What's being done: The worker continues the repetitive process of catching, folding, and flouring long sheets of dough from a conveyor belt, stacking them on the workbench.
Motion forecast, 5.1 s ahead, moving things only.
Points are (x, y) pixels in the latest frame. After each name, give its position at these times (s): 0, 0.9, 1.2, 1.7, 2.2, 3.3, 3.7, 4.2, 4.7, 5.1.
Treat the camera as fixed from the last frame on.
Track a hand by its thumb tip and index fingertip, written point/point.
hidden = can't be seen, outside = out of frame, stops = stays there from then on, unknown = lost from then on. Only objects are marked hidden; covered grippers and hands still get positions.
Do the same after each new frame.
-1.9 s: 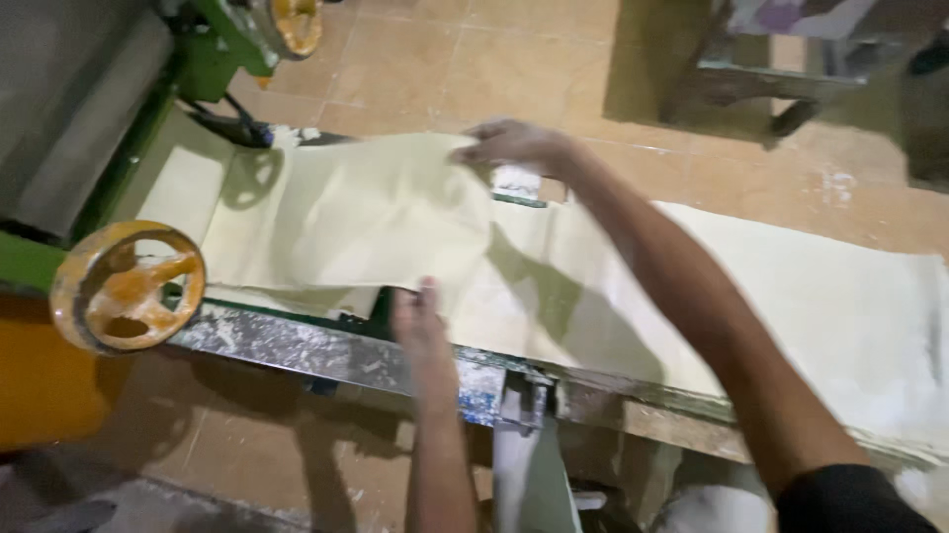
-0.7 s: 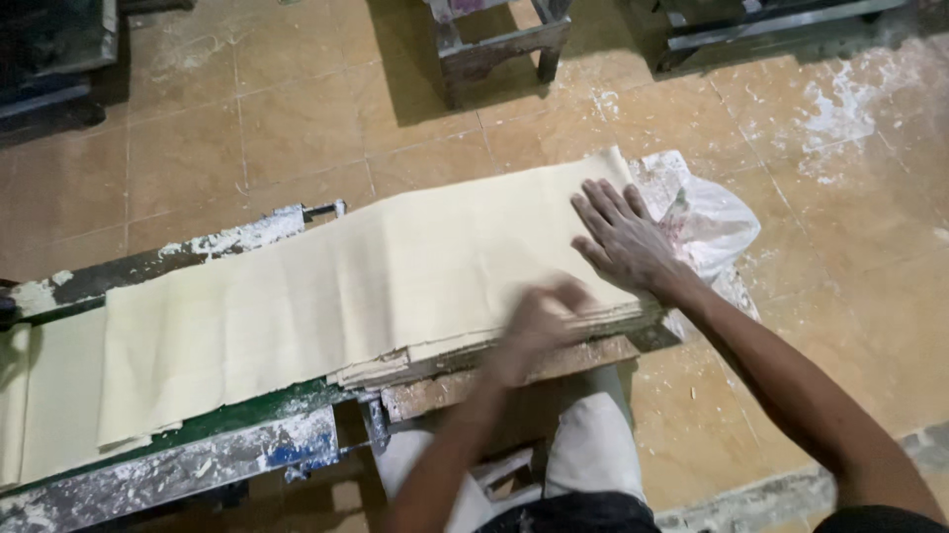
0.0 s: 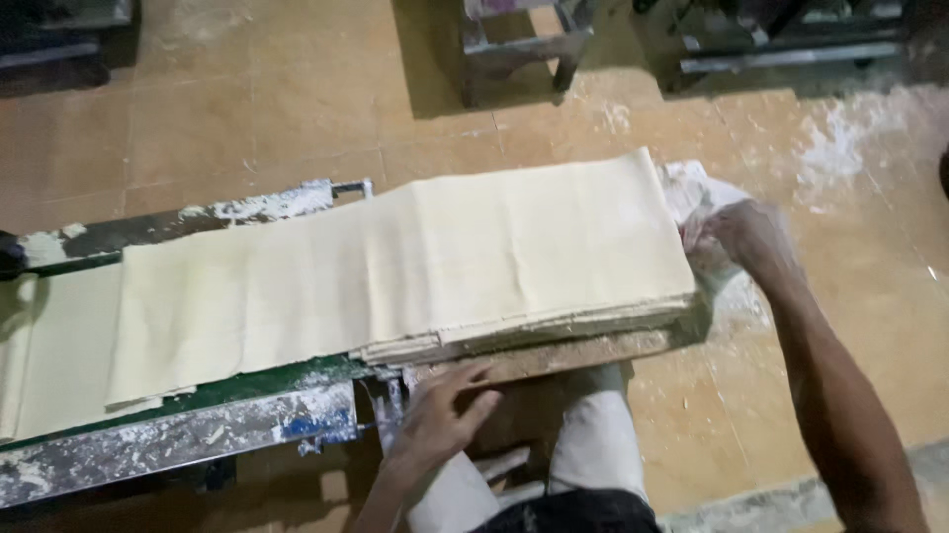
long pale dough sheet: (400, 266) (400, 266) (400, 266) (400, 266) (400, 266) (286, 296) (341, 277) (355, 277) (388, 271) (414, 271)
left hand: (502, 401)/(499, 368) (421, 252)/(398, 222) (427, 345)/(415, 311) (455, 288)/(444, 254) (319, 357)/(296, 332) (307, 378)/(304, 371) (379, 356)/(381, 347) (295, 338)/(291, 328) (250, 304)/(240, 299) (362, 299)/(347, 267)
right hand: (708, 241)/(716, 241) (606, 190)/(628, 162) (640, 245)/(671, 228) (474, 267)/(481, 235) (452, 247)/(459, 216) (439, 205)/(442, 202) (395, 252)/(410, 212) (616, 208)/(631, 190) (630, 217)/(650, 222) (669, 209)/(673, 218)

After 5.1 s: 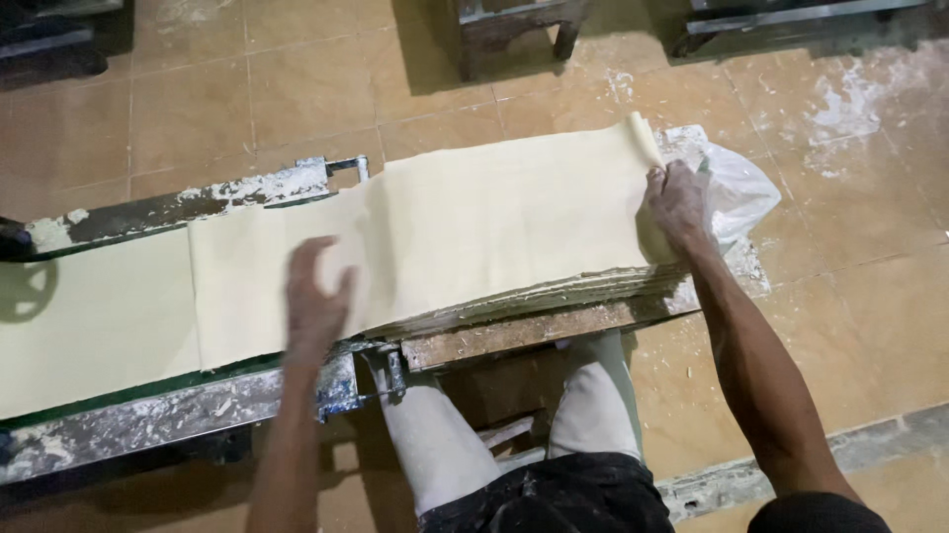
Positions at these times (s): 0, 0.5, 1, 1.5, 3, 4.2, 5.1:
long pale dough sheet: (400, 252) (397, 248) (397, 248) (397, 248) (312, 272) (403, 242) (390, 250)
left hand: (348, 281)/(331, 249) (559, 267)/(528, 232) (603, 331)/(592, 282) (481, 285)/(465, 243) (268, 291)/(248, 288) (430, 306)/(420, 285) (508, 288)/(485, 258)
right hand: (658, 181)/(663, 191) (623, 185)/(641, 151) (697, 219)/(699, 210) (530, 217)/(540, 181) (325, 241)/(339, 246) (639, 177)/(646, 186) (678, 216)/(681, 197)

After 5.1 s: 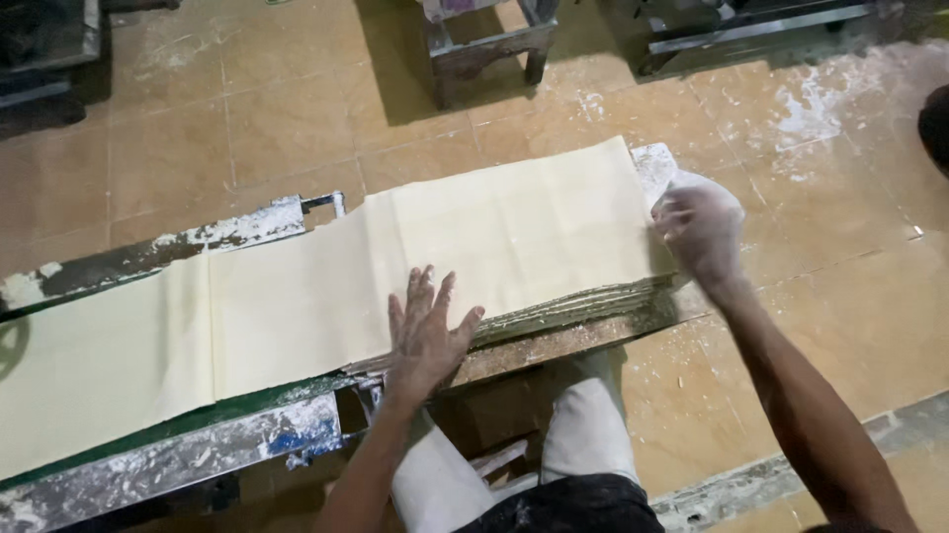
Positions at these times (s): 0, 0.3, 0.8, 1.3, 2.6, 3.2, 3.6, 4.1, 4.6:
long pale dough sheet: (378, 278) (378, 278) (378, 278) (378, 278) (308, 296) (324, 297) (327, 298) (307, 298) (351, 285)
left hand: (486, 314)/(464, 284) (487, 362)/(480, 325) (390, 345)/(373, 306) (362, 325)/(344, 290) (145, 358)/(118, 365) (207, 338)/(166, 347) (196, 337)/(182, 342) (99, 343)/(106, 342) (466, 301)/(447, 272)
right hand: (653, 231)/(654, 212) (665, 230)/(680, 229) (467, 250)/(474, 210) (477, 218)/(479, 191) (495, 244)/(501, 207) (496, 241)/(502, 205) (500, 240)/(506, 204) (504, 238)/(514, 204) (430, 233)/(434, 230)

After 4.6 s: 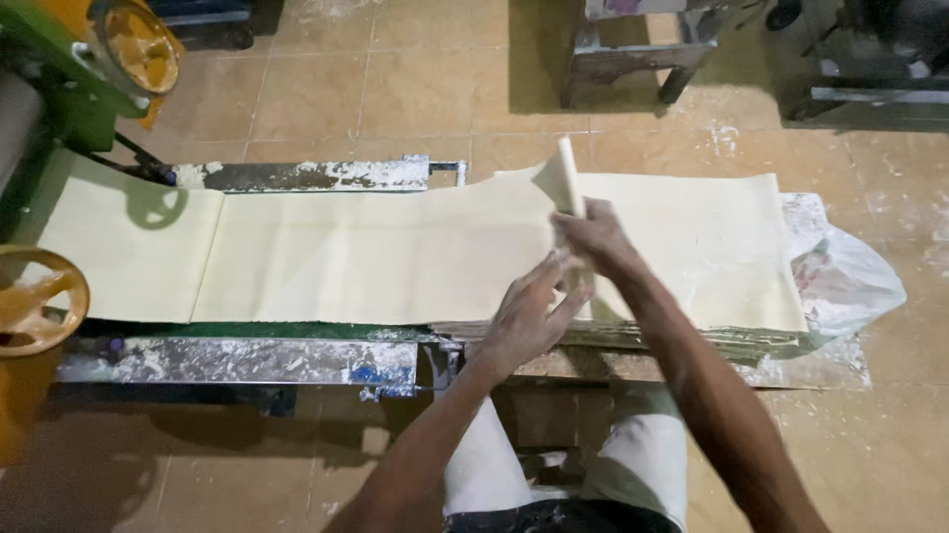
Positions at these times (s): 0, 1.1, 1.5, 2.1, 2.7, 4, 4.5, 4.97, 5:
long pale dough sheet: (445, 255) (491, 262) (447, 251) (447, 251) (447, 251) (354, 238) (357, 233) (399, 238) (401, 238)
left hand: (588, 298)/(572, 266) (605, 204)/(584, 174) (618, 332)/(607, 294) (487, 285)/(485, 255) (235, 323)/(193, 327) (481, 299)/(492, 288) (577, 314)/(592, 304) (683, 337)/(692, 332) (688, 341)/(695, 335)
right hand: (556, 224)/(558, 223) (722, 232)/(741, 200) (826, 286)/(824, 297) (609, 246)/(625, 211) (223, 268)/(224, 229) (474, 163)/(469, 163) (555, 163)/(563, 165) (628, 182)/(633, 182) (632, 181)/(638, 181)

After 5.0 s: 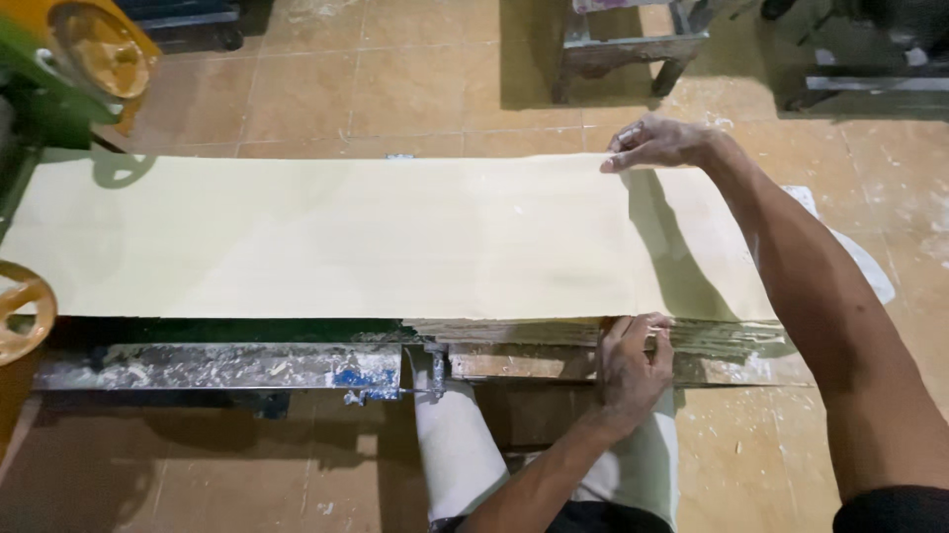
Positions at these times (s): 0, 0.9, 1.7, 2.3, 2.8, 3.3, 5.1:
long pale dough sheet: (385, 240) (440, 243) (462, 258) (458, 253) (434, 260) stops
left hand: (665, 342)/(672, 336) (778, 385)/(766, 365) (819, 392)/(795, 366) (563, 310)/(551, 259) (635, 347)/(617, 294) (524, 255)/(501, 220) (506, 204)/(484, 183)
right hand: (610, 179)/(616, 179) (704, 173)/(709, 174) (658, 206)/(679, 186) (736, 214)/(748, 187) (833, 273)/(826, 269) (750, 268)/(759, 269) (690, 194)/(721, 177)

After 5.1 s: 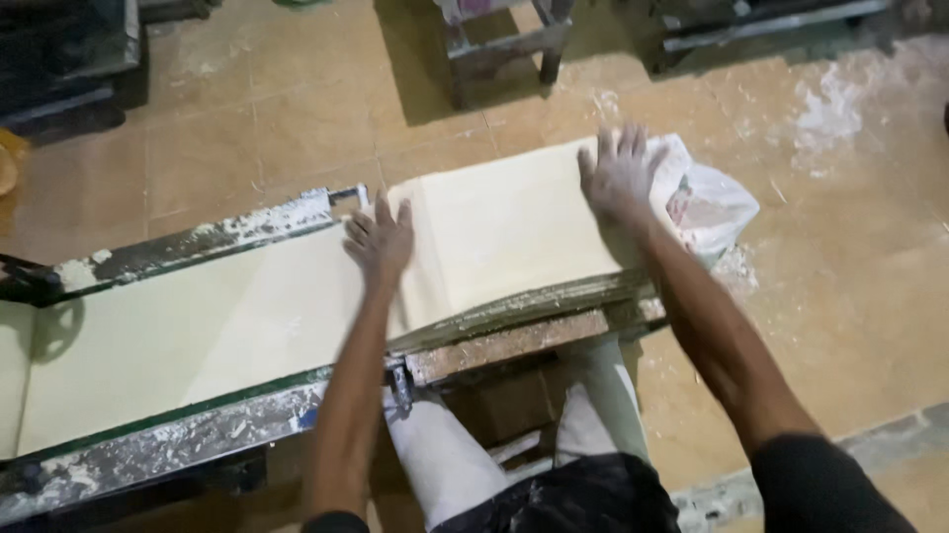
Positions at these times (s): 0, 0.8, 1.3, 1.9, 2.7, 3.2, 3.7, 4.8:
long pale dough sheet: (400, 274) (400, 274) (400, 274) (400, 274) (400, 274) (400, 274) (400, 274) (173, 332)
left hand: (415, 211)/(392, 198) (453, 258)/(428, 228) (444, 254)/(429, 220) (509, 267)/(497, 225) (452, 185)/(438, 177) (364, 322)/(345, 296) (141, 401)/(92, 422) (110, 415)/(82, 420)
right hand: (571, 161)/(594, 141) (511, 237)/(507, 200) (476, 240)/(464, 209) (510, 277)/(506, 238) (570, 146)/(587, 146) (556, 213)/(579, 176) (152, 364)/(142, 330) (92, 300)/(101, 284)

